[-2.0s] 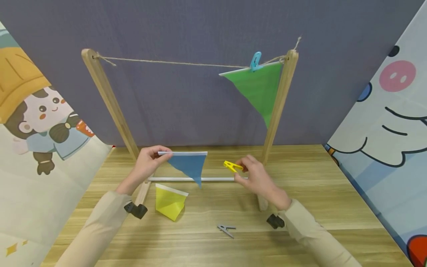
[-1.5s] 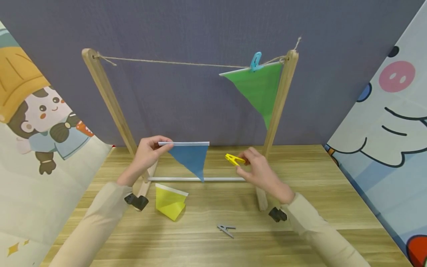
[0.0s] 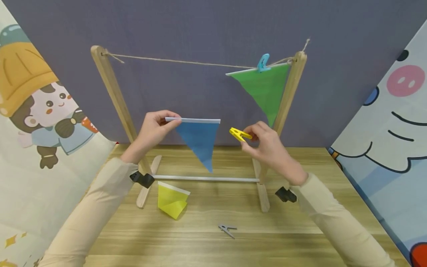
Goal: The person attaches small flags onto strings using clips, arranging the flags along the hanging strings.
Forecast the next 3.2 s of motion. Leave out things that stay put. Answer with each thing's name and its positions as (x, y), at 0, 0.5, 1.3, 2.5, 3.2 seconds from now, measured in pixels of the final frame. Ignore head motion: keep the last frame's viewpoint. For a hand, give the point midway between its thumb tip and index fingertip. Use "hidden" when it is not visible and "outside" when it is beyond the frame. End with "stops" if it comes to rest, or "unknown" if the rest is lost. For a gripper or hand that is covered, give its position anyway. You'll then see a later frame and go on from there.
blue triangular flag: (202, 137) (203, 129) (204, 117) (208, 95) (206, 92)
yellow clothespin: (240, 134) (245, 124) (245, 114) (244, 93) (238, 76)
left hand: (182, 120) (180, 110) (181, 97) (182, 74) (185, 66)
right hand: (247, 139) (253, 128) (253, 119) (253, 97) (247, 76)

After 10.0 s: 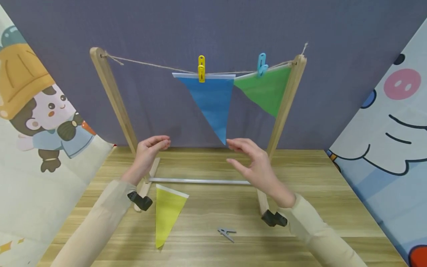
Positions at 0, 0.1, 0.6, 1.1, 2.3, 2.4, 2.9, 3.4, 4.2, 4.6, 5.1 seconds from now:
yellow triangular flag: (168, 211) (168, 211) (168, 211) (168, 211) (168, 211) (168, 211) (168, 211) (168, 211) (173, 214) (172, 216) (181, 206)
left hand: (168, 139) (168, 141) (164, 149) (161, 159) (161, 178) (161, 179) (160, 183) (162, 188) (162, 194) stops
right hand: (229, 152) (229, 155) (228, 169) (227, 181) (227, 209) (228, 211) (228, 222) (230, 232) (232, 240) (234, 239) (234, 235)

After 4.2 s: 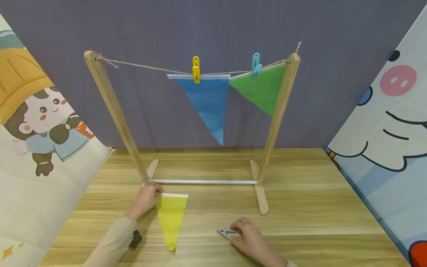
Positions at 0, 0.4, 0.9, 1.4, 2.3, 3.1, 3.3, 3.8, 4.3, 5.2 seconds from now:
yellow triangular flag: (171, 215) (170, 218) (179, 207) (178, 198) (175, 186) (168, 178) (168, 170) (164, 160) (162, 151) (159, 137)
gray clothespin: (225, 233) (226, 233) (224, 229) (224, 220) (221, 200) (217, 185) (215, 182) (213, 169) (211, 156) (205, 136)
left hand: (161, 195) (161, 196) (163, 195) (162, 184) (158, 173) (153, 161) (151, 157) (146, 145) (144, 133) (137, 118)
right hand: (231, 240) (234, 239) (233, 235) (233, 227) (230, 207) (225, 192) (223, 188) (223, 174) (222, 160) (216, 141)

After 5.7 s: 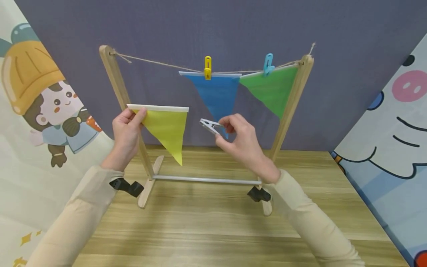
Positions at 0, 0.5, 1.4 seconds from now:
yellow triangular flag: (168, 128) (166, 115) (165, 99)
gray clothespin: (210, 126) (207, 109) (189, 76)
left hand: (145, 105) (142, 93) (140, 71)
right hand: (221, 130) (219, 112) (201, 74)

